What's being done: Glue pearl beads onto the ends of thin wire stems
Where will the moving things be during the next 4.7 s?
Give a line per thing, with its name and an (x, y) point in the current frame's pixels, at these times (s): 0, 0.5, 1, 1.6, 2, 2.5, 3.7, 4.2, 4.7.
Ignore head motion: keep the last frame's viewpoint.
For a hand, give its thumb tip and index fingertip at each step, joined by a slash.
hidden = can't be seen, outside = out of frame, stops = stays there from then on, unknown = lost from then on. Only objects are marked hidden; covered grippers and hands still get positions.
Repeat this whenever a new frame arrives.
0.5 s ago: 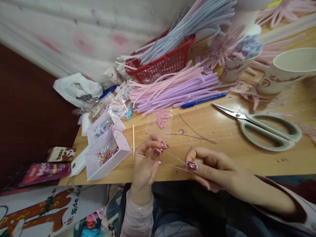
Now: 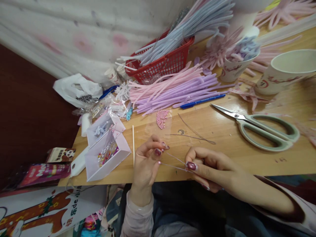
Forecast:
thin bent wire stem: (180, 163) (180, 161) (184, 140) (188, 150) (190, 146) (189, 146) (189, 147) (278, 136) (257, 130)
left hand: (162, 149)/(161, 148) (160, 147)/(161, 145) (156, 140)/(164, 137) (154, 156)/(162, 154) (164, 157)/(167, 163) (153, 150)/(157, 158) (167, 142)/(166, 144) (155, 142)/(153, 147) (133, 131)/(129, 146)
right hand: (185, 161)/(190, 170) (186, 159)/(190, 169) (190, 154)/(193, 164) (194, 165)/(196, 170) (195, 161)/(195, 168) (200, 158)/(200, 165) (196, 158)/(199, 165) (270, 139)/(263, 144) (256, 133)/(249, 139)

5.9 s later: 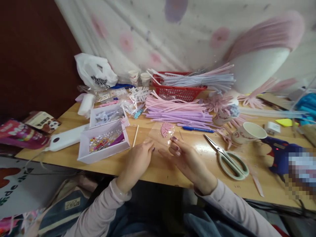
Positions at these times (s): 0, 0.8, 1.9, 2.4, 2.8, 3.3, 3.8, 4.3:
thin bent wire stem: (172, 139) hidden (177, 137) (188, 138) (191, 141) (196, 135) (246, 133) hidden
clear bag of blue pearl beads: (134, 109) (134, 109) (134, 109) (134, 109) (134, 109) (133, 104) (179, 121) (189, 161)
left hand: (154, 149)/(159, 145) (156, 142)/(160, 138) (156, 136)/(156, 134) (157, 136)/(158, 136) (137, 97)/(136, 95) (131, 89)/(130, 88) (167, 98)/(181, 74) (189, 161)/(185, 153)
right hand: (173, 138)/(176, 144) (170, 135)/(173, 138) (179, 138)/(181, 145) (190, 142)/(186, 146) (192, 146)/(189, 150) (199, 138)/(194, 145) (246, 135)/(234, 143) (228, 149)/(222, 153)

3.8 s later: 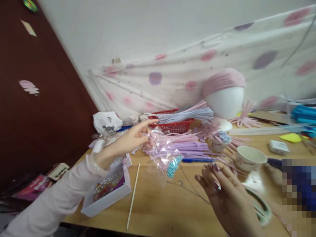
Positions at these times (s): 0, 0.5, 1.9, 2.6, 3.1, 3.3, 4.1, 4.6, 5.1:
thin bent wire stem: (214, 164) hidden (187, 174) hidden hidden hidden hidden hidden (199, 189)
clear bag of blue pearl beads: (167, 157) (193, 201) (182, 197) (196, 203) (196, 209) (195, 210) (191, 204) (198, 204) (201, 204)
thin wooden stick: (133, 196) (133, 196) (133, 196) (133, 196) (133, 196) (133, 196) (133, 196) (146, 185) (151, 183)
left hand: (151, 140)/(159, 122) (186, 200)/(182, 191) (164, 199)/(169, 200) (172, 214)/(190, 207) (173, 217)/(183, 213) (172, 218)/(188, 210) (173, 223)/(193, 217) (189, 223)/(198, 218) (201, 224)/(211, 214)
right hand: (210, 166)/(213, 174) (214, 181)/(213, 186) (190, 177)/(195, 187) (208, 180)/(211, 184) (207, 182)/(211, 190) (202, 190)/(203, 194) (195, 185)/(198, 191) (204, 181)/(208, 187) (208, 180)/(210, 186)

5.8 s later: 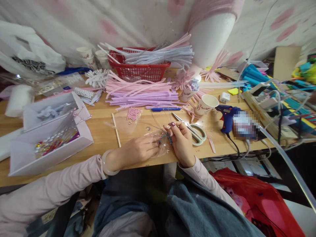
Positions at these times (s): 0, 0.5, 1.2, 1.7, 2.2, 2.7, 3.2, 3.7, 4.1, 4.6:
thin bent wire stem: (163, 128) (163, 129) (162, 128) (162, 128) (162, 128) (159, 122) (156, 121) (154, 117) (156, 118) (157, 118)
clear bag of blue pearl beads: (163, 142) (163, 142) (162, 142) (162, 142) (162, 141) (157, 138) (166, 139) stops
right hand: (172, 124)/(171, 127) (171, 123)/(170, 127) (170, 124)/(169, 128) (170, 124)/(169, 129) (170, 123)/(168, 129) (166, 119)/(165, 126) (158, 124)/(159, 130) (149, 120)/(149, 127) (146, 125)/(147, 133) (145, 124)/(148, 132)

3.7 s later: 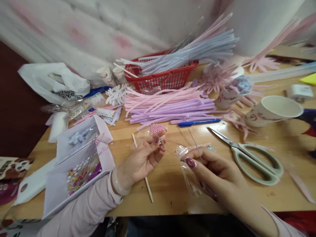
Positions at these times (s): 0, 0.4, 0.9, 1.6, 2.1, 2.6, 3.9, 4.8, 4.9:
thin bent wire stem: (190, 148) (191, 146) (192, 146) (191, 146) (191, 146) (191, 146) (194, 161) (182, 162) (181, 160)
left hand: (162, 141)/(161, 134) (158, 141)/(158, 137) (160, 142)/(160, 138) (162, 142)/(159, 138) (162, 144)/(159, 138) (163, 147)/(159, 140) (202, 151)/(199, 157) (190, 159)/(184, 177) (189, 161)/(183, 179)
right hand: (185, 158)/(183, 163) (178, 159)/(181, 170) (177, 156)/(181, 168) (176, 158)/(181, 168) (177, 158)/(183, 170) (177, 157)/(181, 168) (204, 165)/(198, 167) unknown

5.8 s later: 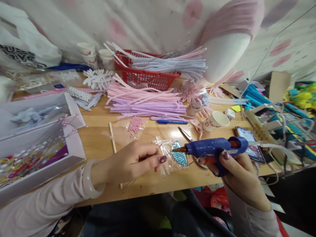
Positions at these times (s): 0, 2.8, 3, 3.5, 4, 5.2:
thin bent wire stem: (163, 153) (160, 157) (161, 159) (162, 161) (161, 164) (161, 161)
blue hot glue gun: (215, 150) (218, 153) (222, 151) (213, 152) (209, 155) (215, 153)
left hand: (165, 158)/(154, 172) (162, 164)/(151, 176) (162, 165)/(151, 176) (161, 167)/(153, 180) (160, 169)/(151, 180) (159, 167)/(149, 177)
right hand: (219, 151)/(214, 155) (218, 153)/(217, 156) (221, 151)/(221, 158) (215, 154)/(217, 154) (209, 158)/(211, 161) (212, 156)/(211, 155)

